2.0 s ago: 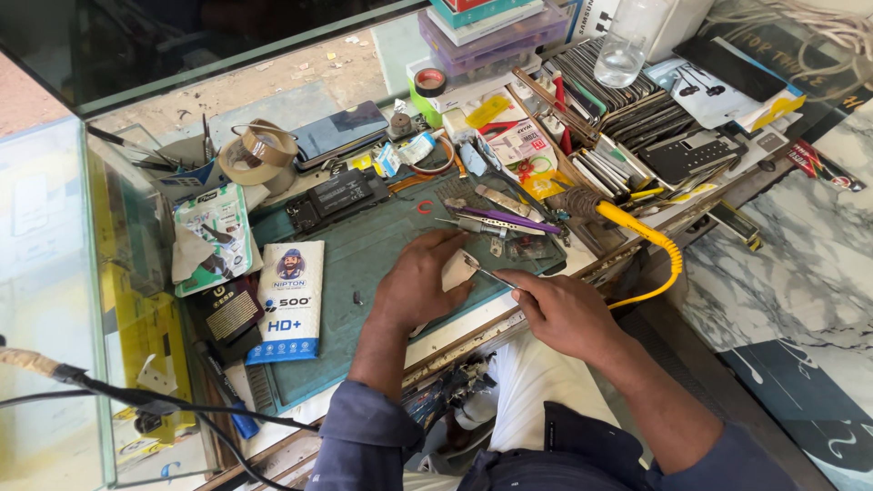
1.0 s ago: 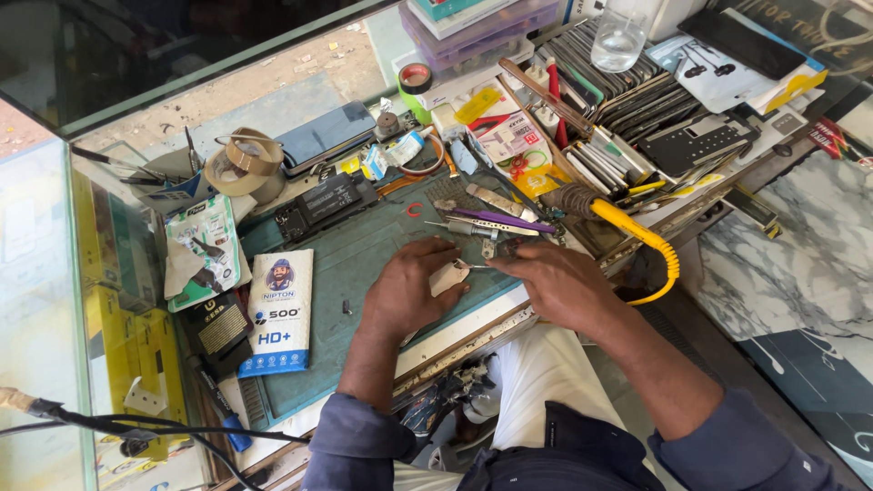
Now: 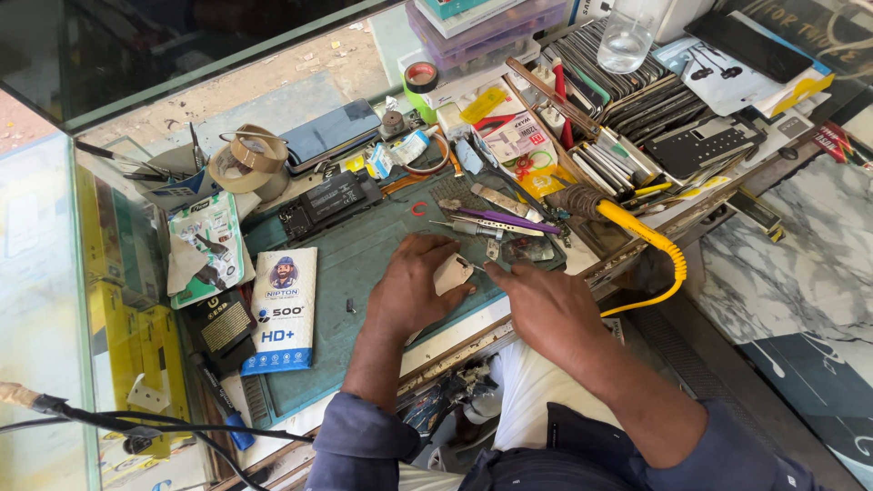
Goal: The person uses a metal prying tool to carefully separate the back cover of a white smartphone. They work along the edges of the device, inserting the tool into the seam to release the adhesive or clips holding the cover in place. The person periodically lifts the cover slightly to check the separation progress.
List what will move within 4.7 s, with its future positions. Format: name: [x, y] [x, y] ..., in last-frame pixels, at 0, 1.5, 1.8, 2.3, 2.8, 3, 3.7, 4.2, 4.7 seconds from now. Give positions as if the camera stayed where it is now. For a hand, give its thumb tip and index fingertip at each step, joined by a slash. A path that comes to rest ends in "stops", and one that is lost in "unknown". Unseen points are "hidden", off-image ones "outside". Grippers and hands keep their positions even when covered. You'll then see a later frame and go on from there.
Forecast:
white smartphone: [446, 280] [437, 280] [422, 271] [411, 273] [410, 288] [410, 288] [404, 292] [425, 291] [422, 291]
thin metal prying tool: [502, 281] [502, 203] [504, 210] [508, 218] [499, 246] [502, 255] [431, 274] [474, 277] [470, 289]
left hand: [466, 290]/[456, 245] [456, 300]/[422, 257] [442, 285]/[398, 242] [432, 269]/[387, 247] [399, 272]/[366, 272] [373, 289]/[359, 254] [335, 322]/[329, 304] [414, 344]/[356, 294] [410, 349]/[348, 285]
right hand: [526, 296]/[493, 263] [495, 210]/[489, 222] [493, 219]/[487, 227] [496, 226]/[488, 229] [475, 246]/[479, 236] [470, 248]/[466, 240] [431, 321]/[418, 288] [471, 284]/[430, 258] [455, 293]/[434, 272]

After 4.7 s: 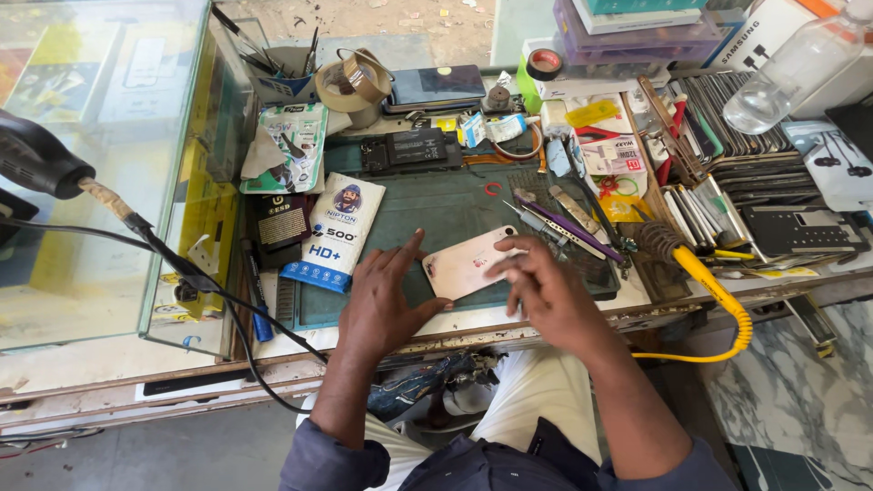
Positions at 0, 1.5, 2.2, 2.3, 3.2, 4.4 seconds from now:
white smartphone: [473, 263] [480, 263] [481, 263] [482, 263] [490, 265] [493, 266]
thin metal prying tool: [525, 277] [474, 297] [474, 297] [475, 297] [493, 306] [498, 316]
left hand: [448, 308]/[416, 229] [457, 312]/[430, 239] [459, 315]/[441, 254] [460, 314]/[441, 254] [491, 346]/[481, 244] [493, 318]/[481, 244]
right hand: [511, 275]/[497, 249] [474, 305]/[466, 290] [478, 309]/[467, 291] [479, 307]/[467, 288] [485, 306]/[491, 293] [508, 322]/[509, 338]

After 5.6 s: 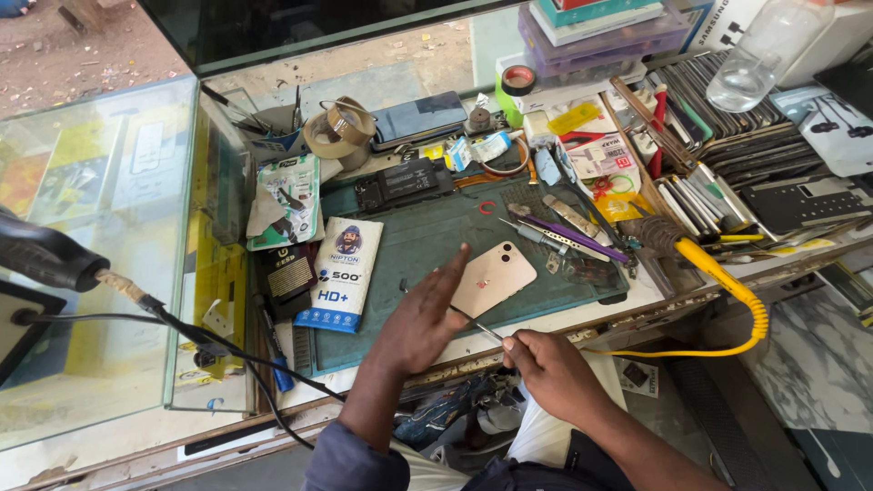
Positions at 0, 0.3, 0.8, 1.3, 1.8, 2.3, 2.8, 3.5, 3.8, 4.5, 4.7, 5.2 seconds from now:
thin metal prying tool: [496, 337] [499, 339] [499, 344] [492, 330] [491, 323] [467, 324] [477, 316] [502, 299] [502, 301] [492, 305] stops
left hand: [471, 318]/[460, 247] [495, 317]/[477, 256] [489, 313]/[474, 258] [362, 292]/[423, 233] [310, 292]/[398, 224] [295, 301]/[380, 224] [379, 279]/[376, 231] [419, 290]/[417, 287] [412, 285]/[408, 289] [372, 308]/[395, 278] [372, 309]/[391, 262] [448, 329]/[414, 283]
right hand: [506, 341]/[514, 367] [506, 342]/[515, 367] [504, 346]/[514, 369] [509, 343]/[516, 362] [506, 338]/[512, 350] [481, 337]/[488, 340] [495, 330]/[504, 337] [520, 315]/[529, 326] [519, 316]/[528, 327] [515, 320]/[518, 312] [515, 323]/[518, 314] [506, 322]/[505, 309]

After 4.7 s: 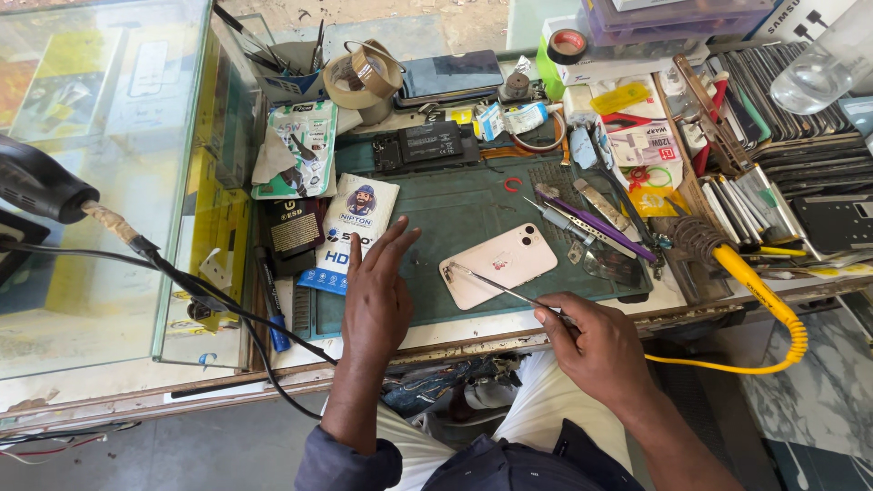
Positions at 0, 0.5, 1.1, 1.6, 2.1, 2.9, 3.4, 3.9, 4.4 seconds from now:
left hand: [388, 282]/[414, 234] [468, 312]/[435, 260] stops
right hand: [539, 314]/[542, 305] [529, 312]/[529, 298] [523, 314]/[523, 302] [543, 308]/[540, 293] [535, 307]/[530, 289] [521, 318]/[508, 301] [527, 321]/[516, 299] [527, 316]/[519, 303] [530, 310]/[519, 291]

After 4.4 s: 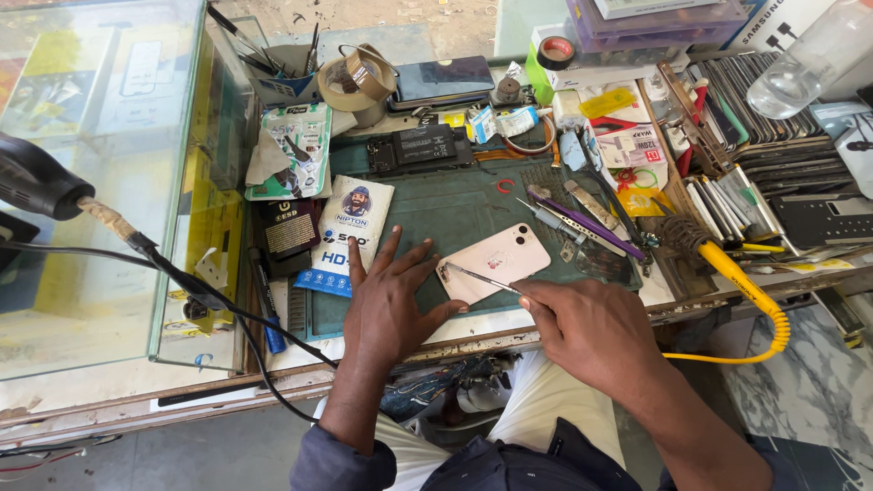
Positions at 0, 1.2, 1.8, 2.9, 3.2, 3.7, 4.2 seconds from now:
thin metal prying tool: [511, 289] [515, 293] [517, 270] [503, 297] [506, 304] [562, 271] [512, 277]
right hand: [527, 305]/[516, 287] [529, 310]/[518, 292] [533, 285]/[530, 268] [524, 315]/[505, 288] [525, 328]/[501, 287] [547, 268]/[537, 265] [478, 275]/[480, 265]

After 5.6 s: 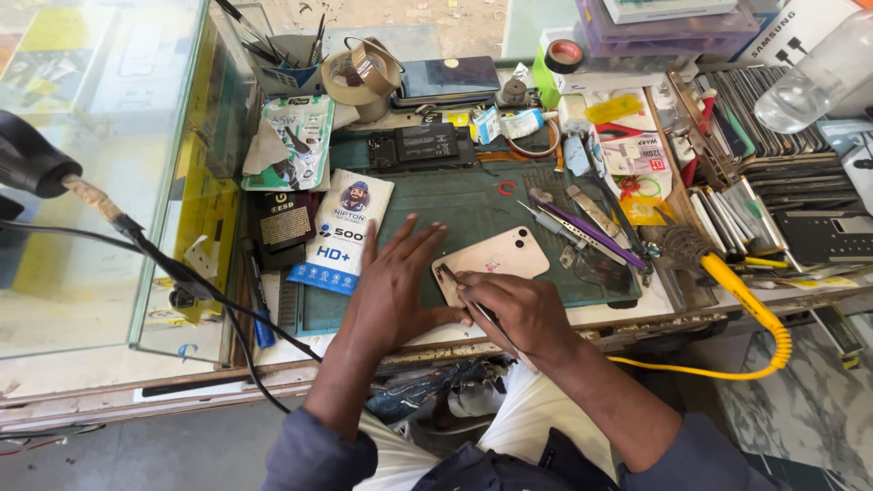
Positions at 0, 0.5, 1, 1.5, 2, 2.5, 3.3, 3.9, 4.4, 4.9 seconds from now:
thin metal prying tool: [488, 318] [492, 311] [495, 309] [502, 301] [493, 313] [491, 313] [539, 292] [498, 272] stops
left hand: [467, 321]/[442, 229] [464, 313]/[460, 245] [470, 323]/[457, 236] [468, 321]/[452, 230] [468, 319]/[456, 234] [467, 321]/[453, 241] [471, 320]/[452, 229] [469, 318]/[446, 225] [468, 319]/[443, 222] [471, 322]/[451, 232]
right hand: [467, 308]/[465, 295] [467, 302]/[463, 285] [467, 293]/[469, 280] [472, 290]/[475, 279] [467, 300]/[469, 288] [469, 297]/[466, 285] [492, 273]/[491, 264] [491, 274]/[478, 259] stops

